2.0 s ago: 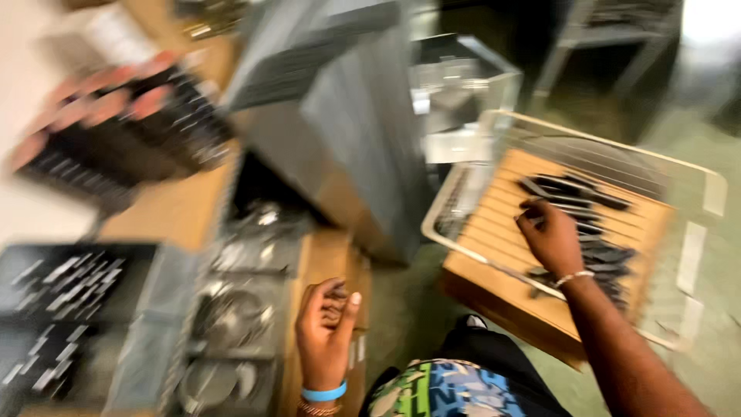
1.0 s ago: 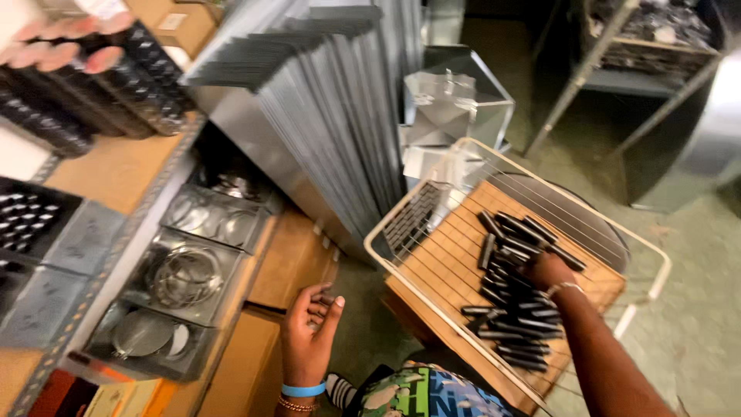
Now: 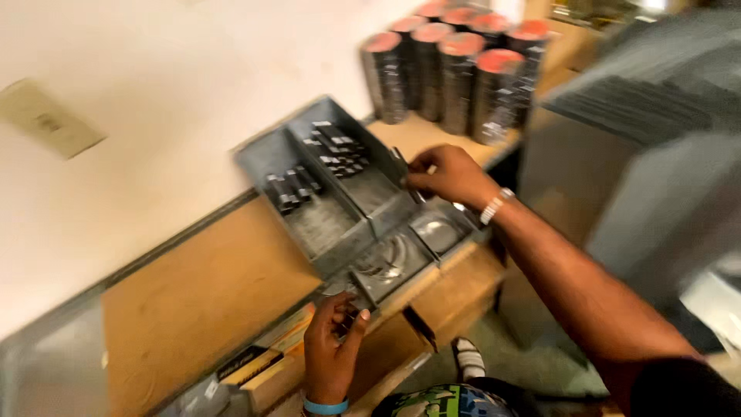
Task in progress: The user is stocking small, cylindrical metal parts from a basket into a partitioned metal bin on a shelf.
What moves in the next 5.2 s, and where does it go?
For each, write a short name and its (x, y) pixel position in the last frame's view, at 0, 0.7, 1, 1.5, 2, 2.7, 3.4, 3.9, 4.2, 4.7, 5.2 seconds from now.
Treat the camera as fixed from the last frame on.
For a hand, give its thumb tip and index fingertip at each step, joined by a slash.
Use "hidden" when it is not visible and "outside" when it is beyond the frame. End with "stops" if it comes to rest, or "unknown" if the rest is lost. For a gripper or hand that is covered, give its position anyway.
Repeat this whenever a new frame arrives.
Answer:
short black metal pipe: hidden hidden hidden hidden hidden outside (535, 224) (330, 128) hidden hidden hidden
left hand: (363, 311)/(357, 298) (313, 316)/(302, 306) (339, 302)/(336, 294) (466, 325)/(466, 306) (619, 390)/(612, 364) (607, 380)/(596, 353) (353, 309)/(346, 295) (286, 305)/(276, 298) (277, 309)/(265, 304) (313, 276)/(306, 266) (458, 293)/(454, 275)
right hand: (405, 183)/(415, 185) (317, 142)/(320, 143) (371, 137)/(372, 124) (697, 374)/(712, 362) outside outside (527, 222)/(551, 240) (330, 139)/(339, 134) (308, 137)/(315, 133) (368, 126)/(376, 125) (678, 330)/(691, 321)

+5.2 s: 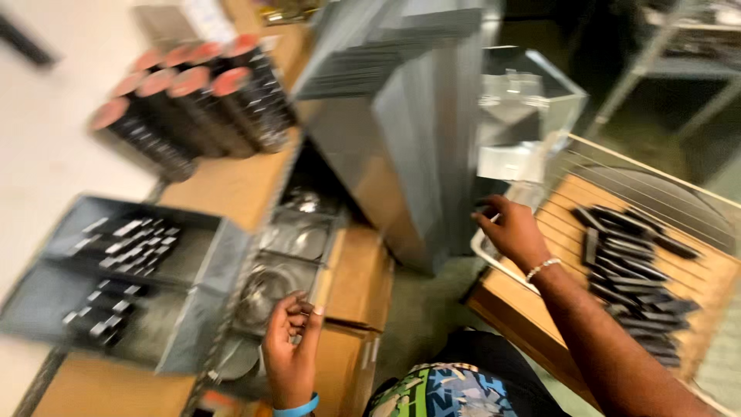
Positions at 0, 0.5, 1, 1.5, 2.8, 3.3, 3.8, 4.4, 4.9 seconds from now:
short black metal pipe: hidden hidden hidden (537, 224) (87, 241) hidden hidden hidden hidden
left hand: (318, 310)/(308, 296) (430, 272)/(417, 258) (474, 277)/(457, 263) (399, 293)/(386, 279) outside (196, 410)/(181, 411) (315, 321)/(305, 308) (468, 309)/(451, 290) (459, 336)/(440, 321)
right hand: (474, 217)/(478, 205) (600, 249)/(602, 239) (599, 265)/(609, 249) (534, 234)/(537, 226) (97, 242)/(96, 230) (174, 216)/(166, 203) (486, 222)/(485, 207) (601, 265)/(600, 244) (595, 251)/(588, 239)

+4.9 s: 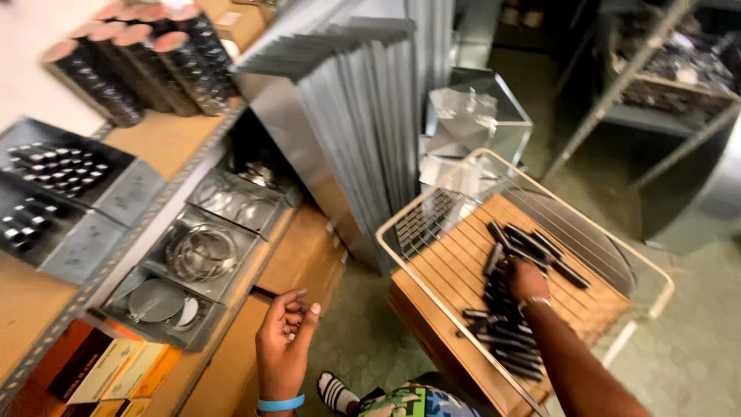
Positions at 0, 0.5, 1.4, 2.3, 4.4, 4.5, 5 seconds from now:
short black metal pipe: (511, 271) (399, 206) (46, 132) hidden hidden hidden hidden
left hand: (314, 308)/(307, 294) (206, 289)/(198, 278) (55, 300)/(51, 302) (77, 303)/(74, 297) (304, 256)/(299, 239) (288, 255)/(283, 238) (269, 259)/(264, 244)
right hand: (507, 271)/(505, 260) (397, 197)/(403, 206) (61, 140)/(55, 128) (96, 121)/(74, 118) (514, 282)/(514, 277) (519, 283)/(519, 279) (529, 284)/(517, 273)

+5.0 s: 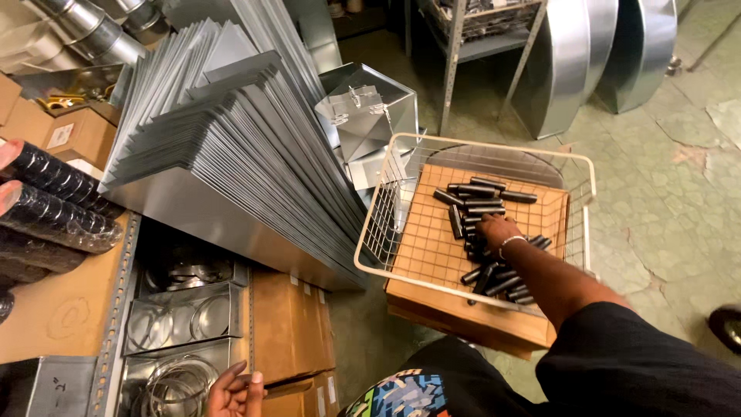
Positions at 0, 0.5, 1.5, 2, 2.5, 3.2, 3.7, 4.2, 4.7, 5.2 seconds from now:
short black metal pipe: hidden (456, 209) (167, 357) outside outside hidden hidden hidden hidden hidden
short black metal pipe: hidden hidden hidden hidden hidden hidden hidden hidden (481, 207) (311, 264)
left hand: (258, 376)/(242, 364) (298, 353)/(282, 343) outside outside outside (213, 404)/(204, 391) (330, 325)/(318, 312) (392, 316)/(376, 305) (344, 325)/(332, 313) outside
right hand: (491, 236)/(477, 232) (448, 217)/(447, 207) (151, 359)/(150, 350) outside outside (337, 248)/(330, 235) (476, 244)/(484, 220) (491, 237)/(478, 230) (474, 198)/(474, 194) (309, 264)/(307, 258)

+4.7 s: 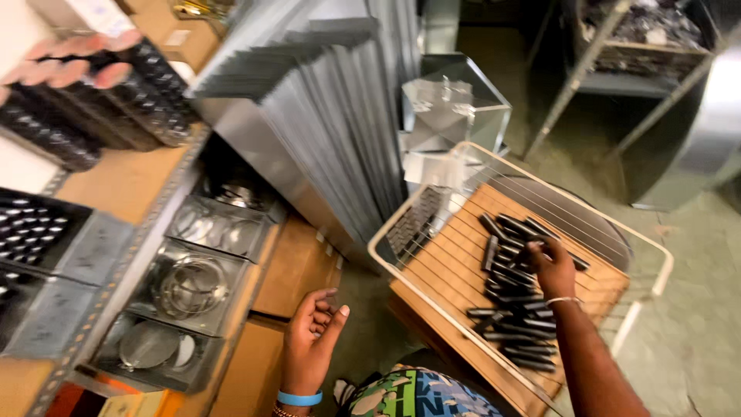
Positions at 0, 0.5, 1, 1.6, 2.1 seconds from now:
short black metal pipe: (534, 257) (341, 239) (36, 199) outside hidden
left hand: (343, 310)/(338, 294) (203, 341)/(197, 327) (104, 374)/(101, 370) (79, 389)/(70, 390) (159, 326)/(159, 318)
right hand: (530, 244)/(533, 241) (340, 238)/(340, 232) (38, 212)/(36, 194) outside (272, 192)/(267, 178)

